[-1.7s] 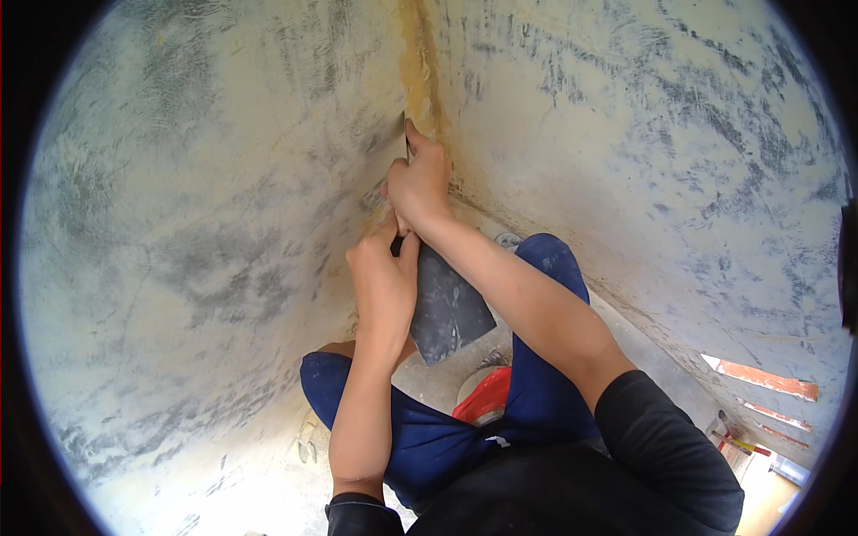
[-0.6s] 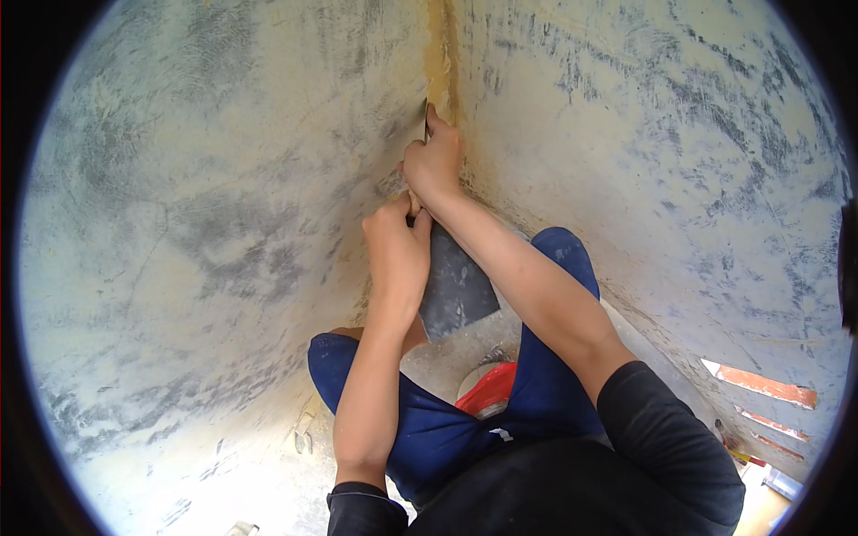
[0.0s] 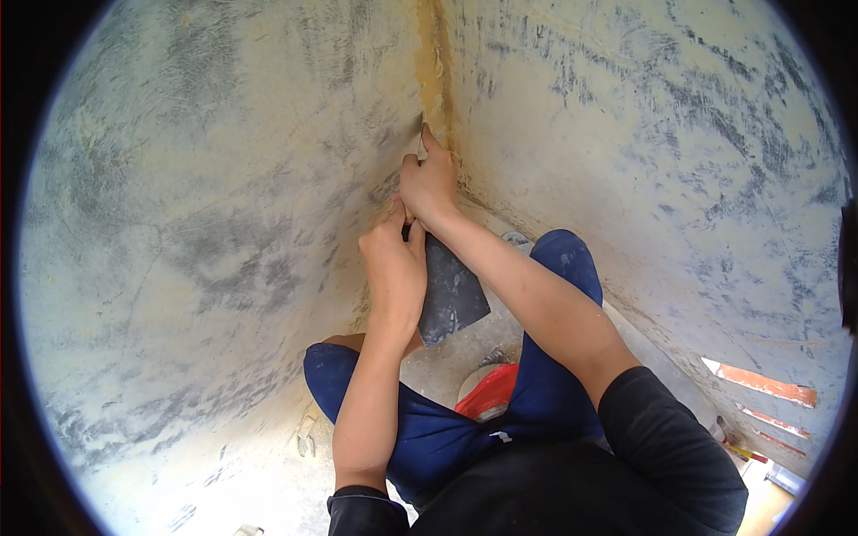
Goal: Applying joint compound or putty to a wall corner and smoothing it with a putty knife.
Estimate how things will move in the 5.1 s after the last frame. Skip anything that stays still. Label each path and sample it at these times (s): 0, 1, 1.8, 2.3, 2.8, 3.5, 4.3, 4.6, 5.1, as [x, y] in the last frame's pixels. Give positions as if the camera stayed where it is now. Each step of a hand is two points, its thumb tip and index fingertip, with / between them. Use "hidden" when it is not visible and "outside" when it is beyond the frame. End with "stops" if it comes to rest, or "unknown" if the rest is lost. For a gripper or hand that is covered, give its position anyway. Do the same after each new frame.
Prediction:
narrow putty knife: [421, 145] [436, 115] [424, 141] [423, 144] [429, 137] stops
wide dark scraper blade: [445, 287] [456, 266] [455, 290] [455, 290] [459, 283] stops
left hand: [416, 218]/[405, 197] [433, 190]/[423, 175] [426, 220]/[419, 208] [426, 220]/[420, 209] [432, 211]/[424, 207] [438, 212]/[427, 209] [437, 210]/[427, 205] [439, 205]/[429, 199] [435, 213]/[428, 201]
right hand: [413, 156]/[427, 125] [432, 132]/[441, 104] [420, 160]/[427, 127] [420, 162]/[428, 130] [425, 156]/[424, 131] [424, 155]/[433, 126] [424, 151]/[430, 130] [425, 153]/[429, 131] [424, 152]/[426, 137]

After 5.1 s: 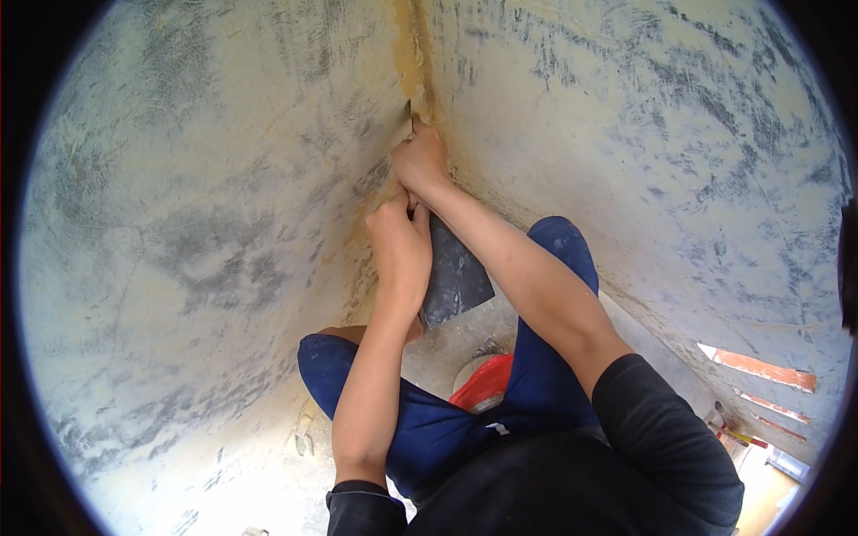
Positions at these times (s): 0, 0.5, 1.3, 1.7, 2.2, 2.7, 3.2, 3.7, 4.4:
right hand: [407, 143]/[409, 129] [408, 140]/[406, 119] [405, 133]/[409, 121] [411, 135]/[412, 119] [397, 149]/[410, 128] [407, 143]/[412, 124] [405, 140]/[412, 119] [407, 134]/[408, 120] [413, 122]/[411, 110]

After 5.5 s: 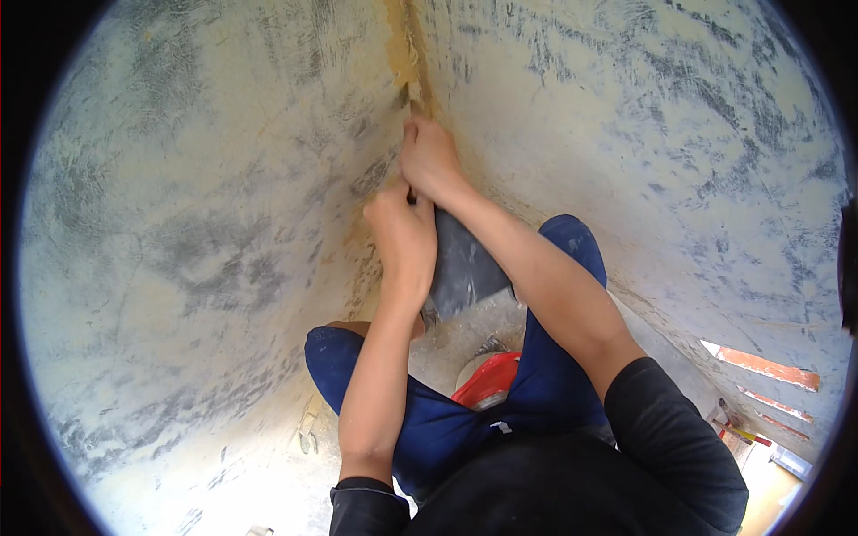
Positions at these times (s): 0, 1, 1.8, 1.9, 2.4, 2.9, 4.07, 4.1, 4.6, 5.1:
right hand: [411, 113]/[407, 106] [415, 119]/[416, 106] [406, 128]/[409, 110] [403, 133]/[408, 113] [408, 122]/[410, 105] [408, 122]/[410, 103] [400, 127]/[404, 110] [398, 126]/[403, 110] [403, 122]/[408, 105] [399, 119]/[403, 107]

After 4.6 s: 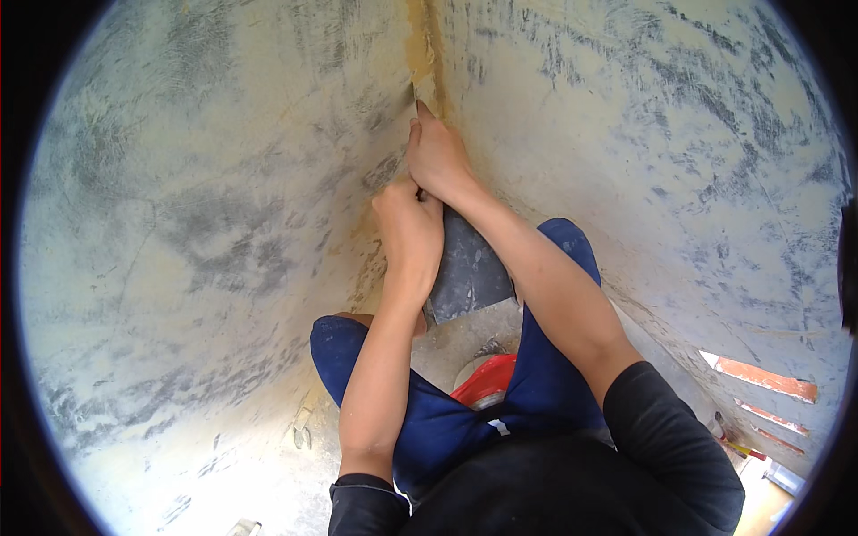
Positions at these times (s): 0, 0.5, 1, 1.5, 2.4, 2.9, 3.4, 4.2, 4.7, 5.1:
narrow putty knife: [416, 106] [416, 100] [432, 80] [427, 88] [433, 85] [423, 92] [411, 101] [428, 89] [418, 103] [425, 90]
wide dark scraper blade: [465, 263] [461, 256] [460, 229] [465, 239] [463, 235] [462, 247] [462, 262] [466, 246] [468, 258] [458, 241]
left hand: [428, 187]/[420, 188] [423, 183]/[415, 181] [427, 159]/[420, 159] [431, 162]/[423, 166] [435, 158]/[429, 159] [429, 166]/[422, 169] [430, 188]/[421, 190] [434, 166]/[429, 169] [431, 181]/[423, 184] [429, 168]/[419, 171]
right hand: [417, 120]/[421, 104] [413, 116]/[416, 106] [428, 98]/[429, 95] [423, 104]/[427, 98] [426, 103]/[432, 93] [418, 107]/[423, 98] [413, 128]/[421, 103] [424, 108]/[429, 100] [417, 124]/[421, 115] [418, 111]/[422, 106]

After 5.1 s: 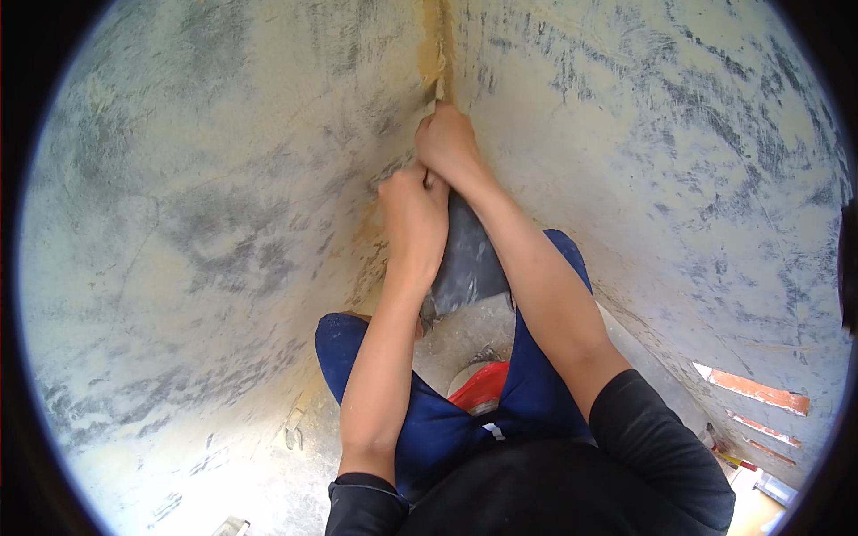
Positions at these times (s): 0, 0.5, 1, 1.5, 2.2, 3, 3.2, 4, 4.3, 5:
narrow putty knife: [434, 100] [426, 109] [427, 105] [429, 109] [465, 151] [426, 174] [425, 170] [428, 167] [433, 158] [433, 152]
wide dark scraper blade: [463, 253] [465, 268] [464, 270] [471, 271] [444, 276] [389, 227] [391, 219] [397, 208] stops
left hand: [437, 179]/[426, 182] [436, 190]/[429, 191] [436, 194]/[429, 193] [440, 194]/[436, 192] [441, 226]/[419, 194] [389, 203]/[378, 188] [389, 204]/[375, 192] [388, 208]/[378, 196] [389, 208]/[382, 198] [385, 214]/[376, 203]
right hand: [427, 121]/[431, 115] [424, 132]/[426, 125] [426, 136]/[429, 125] [429, 129]/[431, 121] [468, 173]/[470, 155] [432, 190]/[429, 175] [423, 188]/[423, 166] [423, 177]/[415, 169] [426, 173]/[420, 167] [437, 163]/[434, 161]

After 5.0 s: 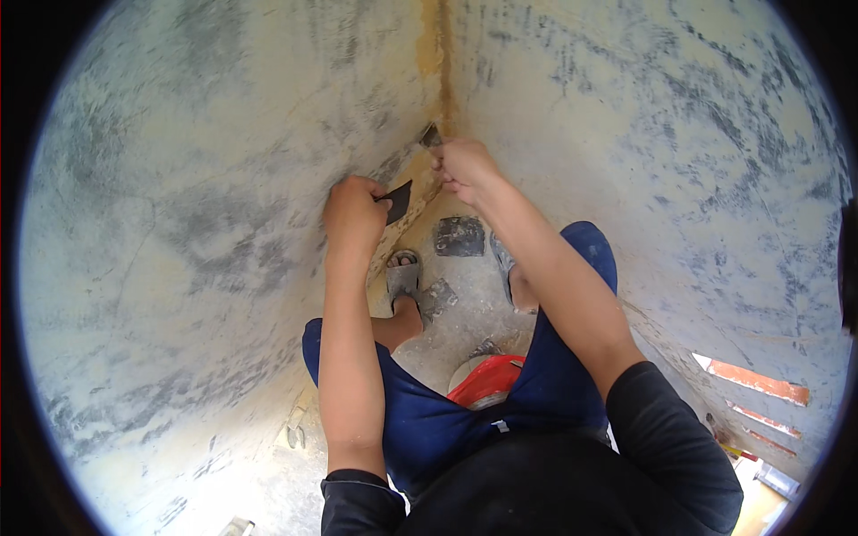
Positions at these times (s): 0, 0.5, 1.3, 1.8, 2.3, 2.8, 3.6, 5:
narrow putty knife: [433, 142] [446, 129] [444, 131] [440, 134] [429, 158] [430, 153] [430, 152] [437, 144]
right hand: [437, 153]/[434, 151] [447, 137]/[448, 141] [446, 139]/[450, 142] [447, 148]/[444, 152] [439, 171]/[433, 157] [434, 168]/[429, 160] [427, 169]/[420, 163] [434, 155]/[431, 151]

